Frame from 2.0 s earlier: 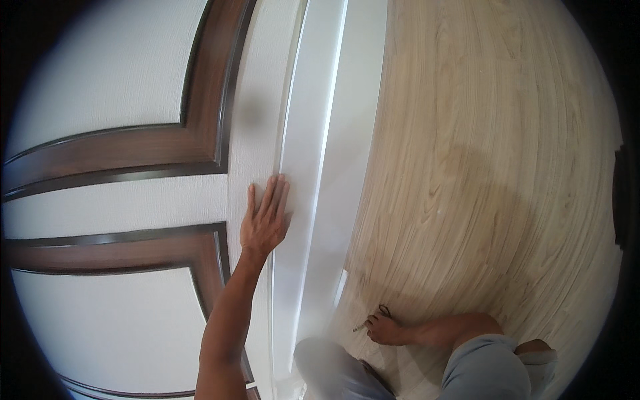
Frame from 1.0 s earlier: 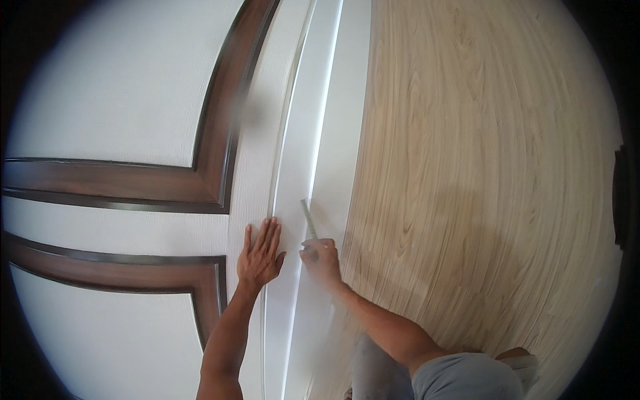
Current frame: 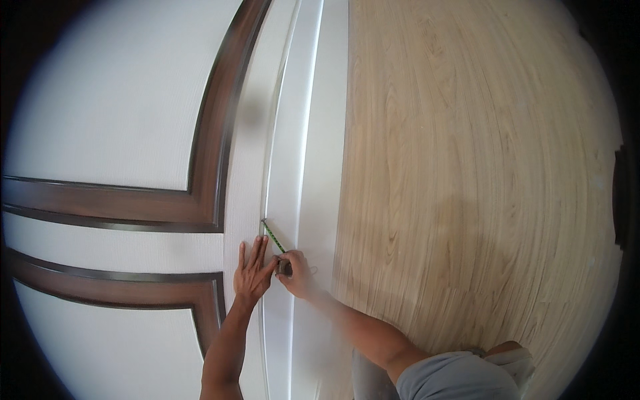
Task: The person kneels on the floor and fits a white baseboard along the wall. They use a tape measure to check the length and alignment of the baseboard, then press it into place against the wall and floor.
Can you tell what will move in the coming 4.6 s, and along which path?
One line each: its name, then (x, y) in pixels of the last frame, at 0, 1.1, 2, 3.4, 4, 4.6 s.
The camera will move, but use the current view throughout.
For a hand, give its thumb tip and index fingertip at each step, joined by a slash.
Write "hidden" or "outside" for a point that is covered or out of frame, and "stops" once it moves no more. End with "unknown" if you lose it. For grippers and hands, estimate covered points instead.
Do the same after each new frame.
tape measure with green blade: (285, 266) (288, 264) (293, 263) (351, 221) (324, 110) (319, 89)
long white baseboard: (283, 225) (283, 223) (280, 227) (282, 246) (284, 236) (286, 233)
left hand: (271, 268)/(274, 258) (278, 269)/(279, 258) (278, 266)/(278, 243) (280, 269)/(273, 242) (281, 272)/(275, 244) (282, 274)/(277, 247)
right hand: (278, 275)/(283, 256) (282, 270)/(289, 252) (290, 262)/(292, 260) (347, 218)/(350, 217) (320, 109)/(322, 106) (316, 88)/(319, 85)

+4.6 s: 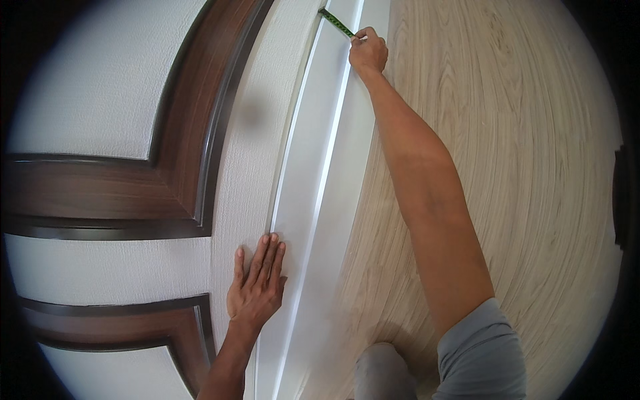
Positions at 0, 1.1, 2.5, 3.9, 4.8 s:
tape measure with green blade: (362, 41) (366, 45) (519, 124) (533, 160) hidden
long white baseboard: (293, 225) (295, 222) (295, 209) (350, 117) (346, 14)
left hand: (283, 280)/(281, 245) (283, 280)/(280, 245) (279, 279)/(276, 250) (306, 308)/(288, 274) (309, 229)/(260, 247)
right hand: (354, 40)/(357, 37) (361, 47)/(365, 46) (511, 132)/(512, 118) outside outside

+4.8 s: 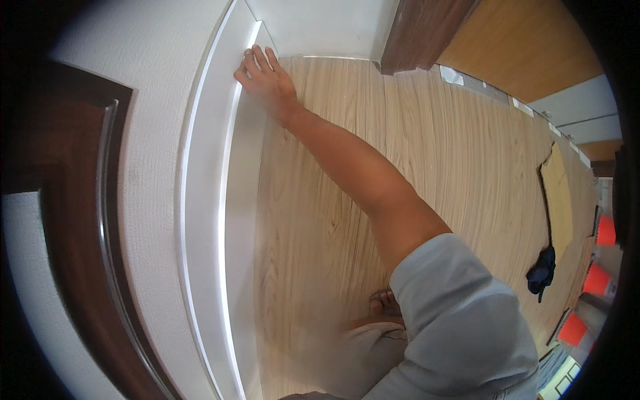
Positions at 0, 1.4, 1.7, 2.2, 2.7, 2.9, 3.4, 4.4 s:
long white baseboard: (204, 250) (203, 246) (207, 245) (211, 266) (213, 269) (213, 268) (212, 266) (212, 272)
right hand: (253, 80)/(243, 71) (255, 34)/(271, 37) (252, 37)/(264, 30) (256, 40)/(273, 32) (253, 49)/(259, 31) (251, 51)/(258, 30) (250, 56)/(257, 33) (249, 61)/(255, 36)

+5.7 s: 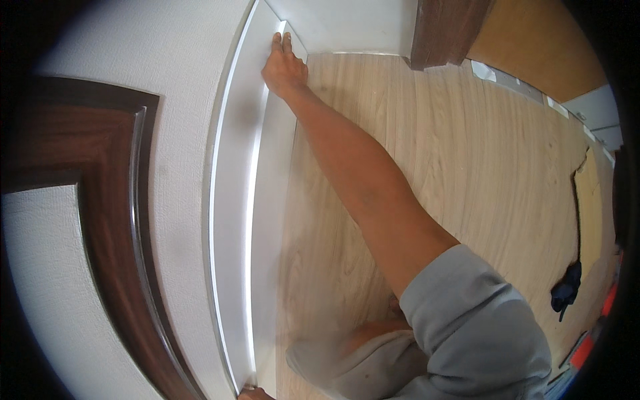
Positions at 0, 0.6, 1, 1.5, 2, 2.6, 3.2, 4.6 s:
long white baseboard: (231, 260) (229, 260) (230, 264) (235, 277) (219, 249) (217, 267) (215, 253) (259, 382)
left hand: (251, 389)/(249, 394) (261, 381)/(256, 386) (278, 272)/(260, 256) (257, 149)/(242, 110) (261, 146)/(252, 116) (264, 143)/(258, 121) (257, 141)/(252, 119) (259, 381)/(269, 374)
right hand: (276, 65)/(281, 37) (278, 67)/(281, 38) (278, 65)/(282, 37) (273, 56)/(280, 35) (272, 4)/(264, 15) (245, 34)/(260, 26) (227, 45)/(250, 24) (266, 26)/(270, 23)

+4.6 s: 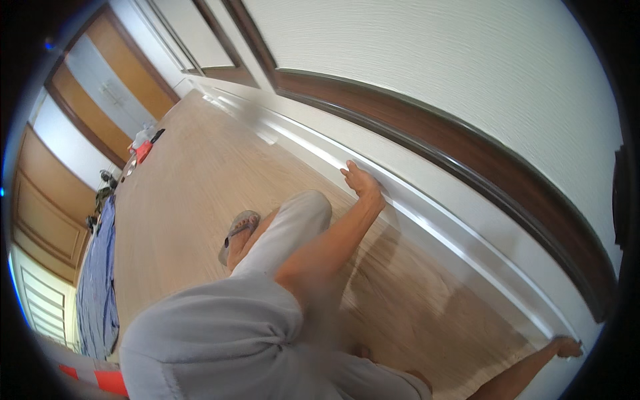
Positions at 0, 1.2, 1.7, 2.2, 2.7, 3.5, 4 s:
long white baseboard: (345, 160) (311, 129) (316, 124) (337, 125) (337, 124) (336, 128) (328, 130)
left hand: (348, 162)/(343, 170) (347, 142)/(340, 144) (366, 143)/(359, 144) (363, 140)/(359, 143) (355, 138)/(351, 141) stops

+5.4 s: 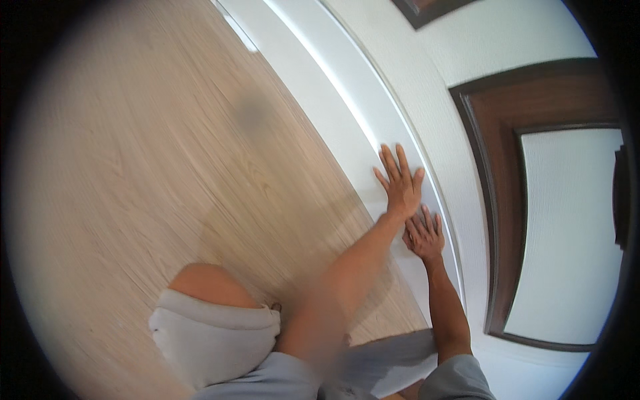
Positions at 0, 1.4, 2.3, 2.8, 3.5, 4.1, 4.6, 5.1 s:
long white baseboard: (360, 85) (374, 81) (371, 77) (370, 83) (368, 82) (368, 82) (369, 85) (373, 91)
left hand: (422, 169)/(393, 145) (428, 165)/(405, 142) stops

